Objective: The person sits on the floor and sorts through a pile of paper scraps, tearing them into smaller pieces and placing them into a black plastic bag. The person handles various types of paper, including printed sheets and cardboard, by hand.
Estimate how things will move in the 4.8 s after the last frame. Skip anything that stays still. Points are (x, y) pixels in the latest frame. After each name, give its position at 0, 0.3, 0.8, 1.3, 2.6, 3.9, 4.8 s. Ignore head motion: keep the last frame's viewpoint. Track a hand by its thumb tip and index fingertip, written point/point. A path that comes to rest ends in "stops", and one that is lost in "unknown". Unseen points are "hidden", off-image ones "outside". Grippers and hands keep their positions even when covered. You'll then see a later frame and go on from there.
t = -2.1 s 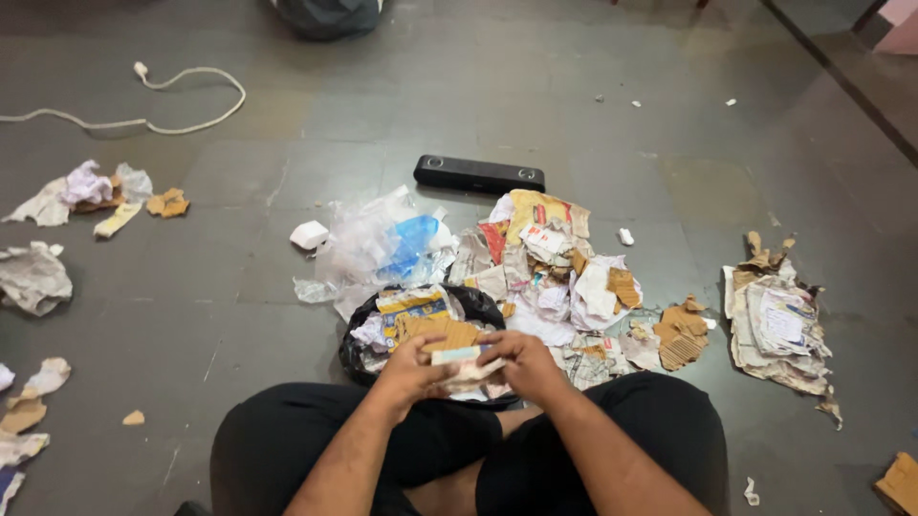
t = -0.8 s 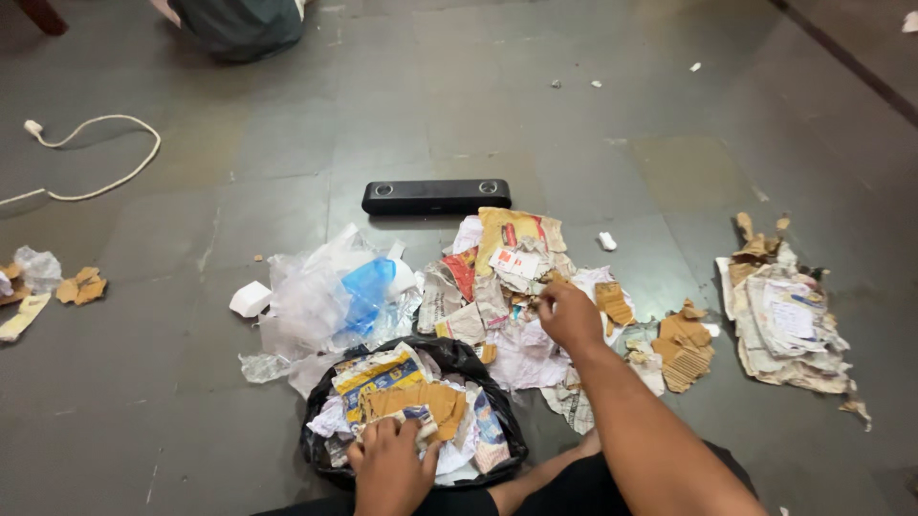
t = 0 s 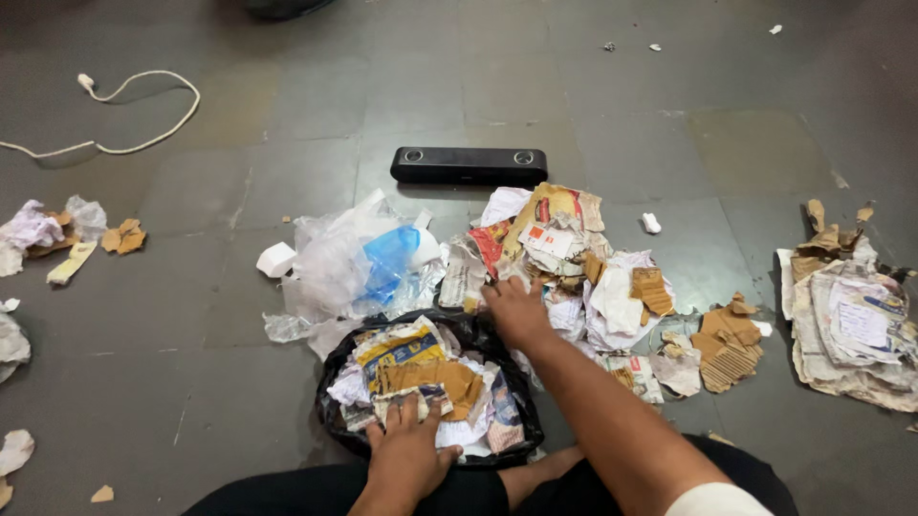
black plastic bag: (427, 391) (427, 391) (427, 391) (427, 391) (435, 378) (397, 378) (386, 389)
newspaper scrap with yellow patch: (479, 294) (498, 301) (466, 323) (442, 375) (413, 401) hidden hidden
large yellow and red newspaper sheet: (559, 212) (559, 212) (559, 212) (559, 212) (559, 212) (559, 212) (522, 206)
left hand: (456, 452)/(435, 401) (457, 445)/(444, 402) (454, 425)/(429, 400) (444, 428)/(410, 383) (372, 329)/(365, 330) (431, 390)/(418, 323) (441, 374)/(423, 379)
right hand: (498, 313)/(485, 290) (508, 305)/(514, 293) (483, 333)/(495, 300) (464, 394)/(460, 371) (413, 451)/(396, 412) (438, 450)/(423, 365) (542, 255)/(531, 247)

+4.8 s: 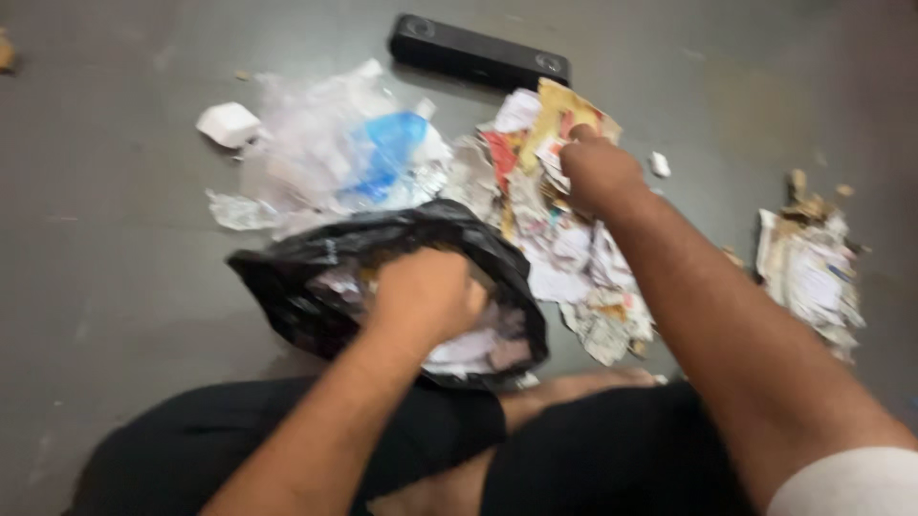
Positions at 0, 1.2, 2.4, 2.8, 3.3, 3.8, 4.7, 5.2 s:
black plastic bag: (399, 294) (403, 299) (420, 309) (395, 281) stops
large yellow and red newspaper sheet: (565, 120) (595, 104) (715, 274) (631, 322) (634, 314) (560, 293) (574, 273) (611, 314)
left hand: (474, 286)/(449, 289) (472, 284)/(451, 285) (514, 287)/(503, 241) (499, 298)/(454, 200) (515, 283)/(498, 226) (486, 246)/(463, 167) (480, 243)/(479, 191) (477, 227)/(451, 232)
right hand: (579, 179)/(568, 169) (576, 149)/(566, 138) (747, 222)/(718, 204) (670, 220)/(625, 207) (648, 210)/(599, 205) (654, 205)/(643, 173) (625, 229)/(609, 207) (647, 222)/(615, 184)

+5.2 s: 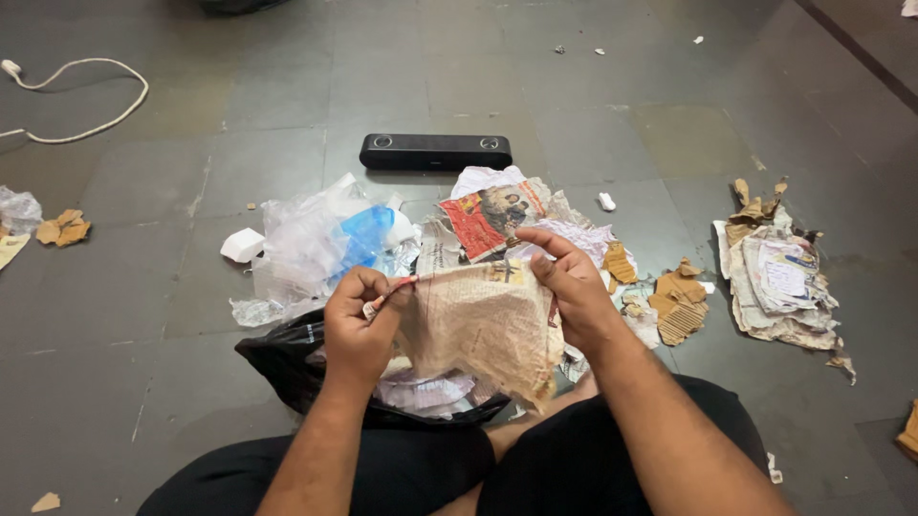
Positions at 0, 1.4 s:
large yellow and red newspaper sheet: (480, 322) (478, 358)
left hand: (409, 286)/(389, 294) (461, 331)/(472, 320)
right hand: (534, 255)/(513, 232) (491, 301)/(473, 264)

